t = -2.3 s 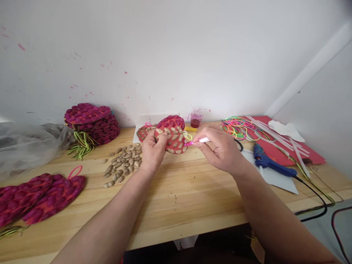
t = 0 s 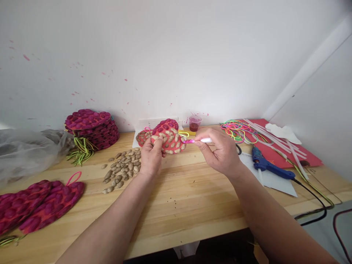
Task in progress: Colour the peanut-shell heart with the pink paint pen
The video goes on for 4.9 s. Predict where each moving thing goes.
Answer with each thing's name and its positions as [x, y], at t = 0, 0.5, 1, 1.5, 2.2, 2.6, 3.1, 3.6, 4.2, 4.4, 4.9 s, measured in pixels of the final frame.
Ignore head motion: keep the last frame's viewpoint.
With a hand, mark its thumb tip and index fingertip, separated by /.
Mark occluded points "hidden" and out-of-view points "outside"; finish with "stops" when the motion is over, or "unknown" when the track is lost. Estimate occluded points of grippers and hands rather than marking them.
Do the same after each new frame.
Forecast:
right hand: [197, 141]/[196, 142] [199, 140]/[197, 142] [201, 138]/[201, 139] [202, 137]/[203, 139] [201, 138]/[201, 141] [200, 139]/[201, 142] [199, 139]/[201, 142] [199, 141]/[199, 144] [195, 144]/[196, 148] stops

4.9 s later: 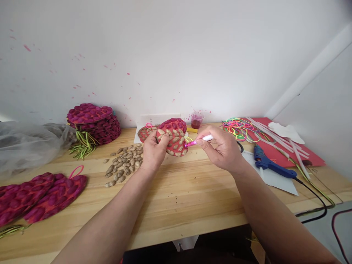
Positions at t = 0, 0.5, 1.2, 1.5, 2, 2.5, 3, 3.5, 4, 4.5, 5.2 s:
peanut-shell heart ornament: [173, 136] [173, 136] [175, 136] [174, 135] [175, 135] [178, 134] [178, 134] [177, 132] [181, 135] [189, 139] [175, 133]
pink and white paint pen: [200, 141] [204, 138] [207, 135] [208, 134] [210, 134] [214, 133] [216, 132] [219, 129] [220, 130] [221, 126] [214, 132]
right hand: [198, 140]/[199, 143] [203, 136]/[205, 138] [207, 132]/[207, 135] [208, 131]/[209, 135] [211, 130]/[211, 134] [216, 127]/[215, 132] [217, 127]/[217, 132] [229, 119]/[225, 128] [227, 119]/[222, 125] [224, 116]/[222, 124] [221, 124]/[217, 130]

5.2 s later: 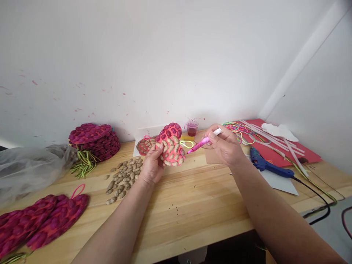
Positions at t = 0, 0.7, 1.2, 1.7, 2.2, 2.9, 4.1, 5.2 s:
pink and white paint pen: [205, 141] [201, 145] [200, 146] [200, 144] [200, 145] [200, 144] [199, 145] [199, 148]
right hand: [209, 133]/[207, 138] [203, 137]/[204, 142] [202, 137]/[204, 143] [202, 136]/[204, 141] [202, 137]/[204, 142] [201, 137]/[203, 142] [201, 138]/[203, 142] [202, 140]/[203, 145]

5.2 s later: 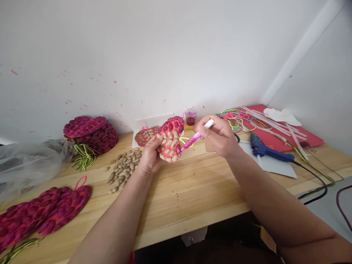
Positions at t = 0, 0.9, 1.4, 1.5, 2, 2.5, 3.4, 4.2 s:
peanut-shell heart ornament: [171, 139] [167, 136] [165, 135] [165, 135] [167, 136] [168, 136] [164, 135] [168, 136]
pink and white paint pen: [197, 136] [196, 135] [194, 134] [195, 133] [199, 129] [197, 133] [206, 120] [191, 108]
left hand: [165, 135]/[164, 136] [163, 133]/[160, 135] [160, 133]/[156, 137] [160, 133]/[156, 138] [161, 135]/[160, 135] [161, 136]/[162, 134] [160, 134]/[157, 140] [169, 135]/[163, 137]
right hand: [200, 127]/[201, 133] [197, 130]/[198, 132] [196, 130]/[196, 131] [196, 129]/[196, 131] [199, 124]/[201, 128] [199, 125]/[200, 130] [210, 111]/[212, 117] [190, 107]/[192, 109]

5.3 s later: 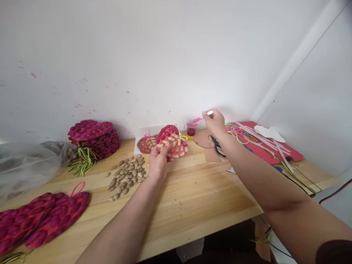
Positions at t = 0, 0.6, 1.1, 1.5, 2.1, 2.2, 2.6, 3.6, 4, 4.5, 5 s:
pink and white paint pen: [201, 117] [209, 136] [208, 139] [208, 139] [208, 141] [207, 142] [206, 141] [207, 141] [208, 139] [205, 144] [207, 143]
right hand: [202, 113]/[202, 117] [213, 129]/[212, 134] [212, 133]/[212, 137] [211, 132]/[210, 137] [210, 134]/[210, 139] [208, 135]/[208, 139] [207, 136]/[208, 139] [211, 133]/[209, 138] [212, 133]/[211, 138] [205, 142]/[204, 143] [212, 135]/[210, 139]

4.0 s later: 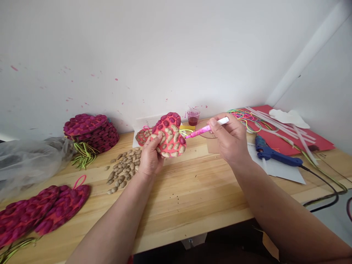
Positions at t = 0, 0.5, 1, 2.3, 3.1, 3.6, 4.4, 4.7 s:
peanut-shell heart ornament: [169, 135] [166, 134] [169, 136] [173, 142] [168, 136] [171, 136] [169, 133] [169, 131]
pink and white paint pen: [207, 128] [203, 134] [205, 133] [206, 135] [202, 133] [202, 132] [200, 132] [199, 133]
left hand: [164, 134]/[160, 136] [162, 133]/[157, 139] [162, 134]/[166, 131] [168, 135]/[168, 134] [163, 133]/[159, 137] [171, 134]/[166, 140] [172, 136]/[165, 134] [173, 136]/[166, 134]
right hand: [211, 120]/[211, 126] [203, 132]/[202, 133] [211, 123]/[209, 129] [210, 125]/[208, 131] [202, 128]/[204, 132] [202, 127]/[204, 130] [198, 129]/[200, 131] [198, 130]/[200, 132]

